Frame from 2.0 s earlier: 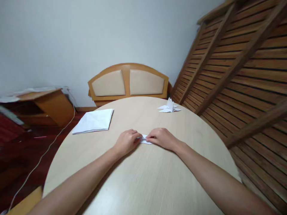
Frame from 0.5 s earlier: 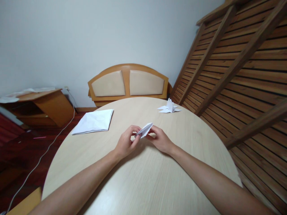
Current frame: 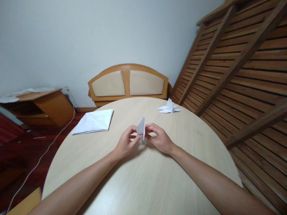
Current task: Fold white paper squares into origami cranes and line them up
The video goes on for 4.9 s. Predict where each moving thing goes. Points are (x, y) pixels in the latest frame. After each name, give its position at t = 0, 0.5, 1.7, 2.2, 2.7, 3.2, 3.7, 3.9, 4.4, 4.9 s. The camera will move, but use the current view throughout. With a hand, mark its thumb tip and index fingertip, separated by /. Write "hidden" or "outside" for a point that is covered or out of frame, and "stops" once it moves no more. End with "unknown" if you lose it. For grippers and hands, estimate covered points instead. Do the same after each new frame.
white origami crane: (142, 129) (140, 129) (144, 133) (143, 134) (143, 134) (143, 133) (143, 133) (143, 133) (144, 134) (145, 137)
left hand: (142, 135)/(140, 133) (141, 135)/(139, 132) (142, 133)/(142, 130) (143, 133)/(138, 127) (141, 134)/(140, 133) (140, 134)/(143, 135) (143, 135)/(141, 131) (142, 135)/(140, 130) (142, 135)/(142, 131) (142, 133)/(143, 133)
right hand: (144, 135)/(143, 135) (145, 137)/(143, 135) (145, 132)/(147, 125) (144, 134)/(148, 129) (145, 135)/(146, 132) (147, 134)/(144, 136) (145, 134)/(145, 130) (145, 135)/(144, 128) (145, 135)/(143, 128) (145, 132)/(144, 130)

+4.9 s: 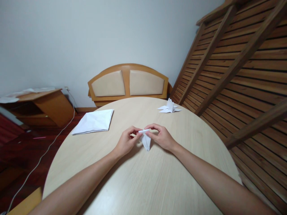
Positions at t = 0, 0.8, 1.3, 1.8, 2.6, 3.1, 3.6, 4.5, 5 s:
white origami crane: (145, 137) (145, 134) (148, 128) (144, 129) (142, 133) (144, 134) (144, 133) (144, 131) (143, 130)
right hand: (146, 132)/(144, 130) (146, 132)/(144, 130) (147, 131)/(154, 114) (146, 133)/(148, 123) (146, 137)/(142, 137) (148, 135)/(142, 137) (146, 133)/(146, 130) (146, 133)/(145, 126) (146, 133)/(143, 128)

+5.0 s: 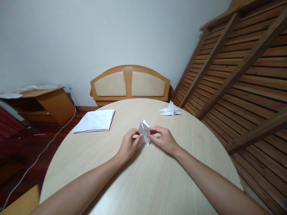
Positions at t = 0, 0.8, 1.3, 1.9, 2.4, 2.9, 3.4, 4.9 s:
white origami crane: (145, 132) (145, 132) (145, 135) (146, 145) (147, 147) stops
left hand: (142, 135)/(144, 134) (143, 134)/(143, 135) (143, 134)/(143, 134) (143, 139)/(144, 141) stops
right hand: (147, 136)/(145, 130) (147, 134)/(147, 134) (147, 135)/(148, 137) (148, 134)/(146, 130) (150, 133)/(146, 132) (151, 135)/(147, 133) (151, 135)/(149, 136) (150, 135)/(149, 135)

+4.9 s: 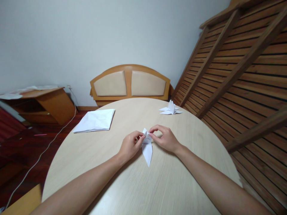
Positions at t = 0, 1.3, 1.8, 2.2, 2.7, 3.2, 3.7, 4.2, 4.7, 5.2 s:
white origami crane: (148, 146) (148, 147) (149, 149) (150, 148) (151, 149) (152, 150) (150, 151) (149, 152) (147, 149) (160, 128)
left hand: (144, 136)/(145, 138) (144, 136)/(146, 140) (145, 136)/(146, 137) (144, 136)/(146, 137) (144, 136)/(144, 137) (144, 137)/(146, 137) (145, 137)/(147, 139) (145, 136)/(145, 140) (144, 135)/(145, 137) (141, 136)/(140, 131)
right hand: (150, 134)/(150, 133) (148, 134)/(146, 132) (148, 136)/(142, 134) (147, 135)/(145, 133) (145, 138)/(145, 135) (147, 136)/(144, 136) (147, 135)/(147, 131) (147, 135)/(146, 128) (149, 135)/(148, 127) (166, 119)/(168, 114)

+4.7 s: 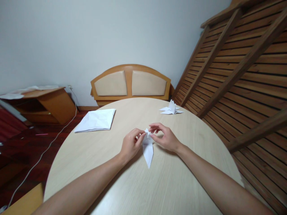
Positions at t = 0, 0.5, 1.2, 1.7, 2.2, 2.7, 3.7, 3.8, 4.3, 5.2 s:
white origami crane: (148, 148) (161, 127) (175, 113) (172, 112) (172, 111) (176, 113) stops
creased white paper square: (97, 120) (97, 120) (97, 120) (97, 120) (97, 120) (97, 120) (96, 119) (96, 119) (96, 119) (103, 117)
left hand: (145, 134)/(146, 136) (142, 135)/(140, 130) (140, 137)/(138, 131) (139, 136)/(138, 130) (139, 137)/(137, 130) (113, 127)/(111, 120) (107, 126)/(107, 125) (107, 127)/(107, 125) (106, 125)/(106, 125) (115, 120)/(116, 121)
right hand: (150, 134)/(149, 127) (168, 118)/(170, 114) (182, 106)/(183, 104) (178, 108)/(179, 105) (175, 109)/(179, 103) (157, 129)/(159, 124) stops

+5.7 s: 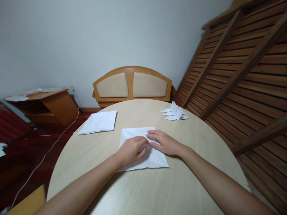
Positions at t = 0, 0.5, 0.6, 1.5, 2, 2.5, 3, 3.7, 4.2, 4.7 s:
creased white paper square: (143, 149) (141, 146) (142, 145) (147, 133) (145, 132) (150, 136) (145, 132) (148, 141) (148, 145) (144, 146)
left hand: (148, 151)/(150, 146) (141, 143)/(143, 135) (140, 144)/(143, 136) (132, 131)/(131, 133) (142, 144)/(145, 138) (142, 146)/(145, 143) (142, 139)/(136, 119) (140, 132)/(140, 132) (138, 135)/(142, 136) (139, 135)/(140, 134)
right hand: (150, 143)/(145, 136) (150, 168)/(141, 140) (150, 170)/(142, 140) (162, 134)/(158, 130) (152, 136)/(151, 126) (152, 148)/(148, 134) (158, 132)/(149, 129) (153, 132)/(149, 130) (151, 136)/(149, 130) (152, 142)/(146, 135)

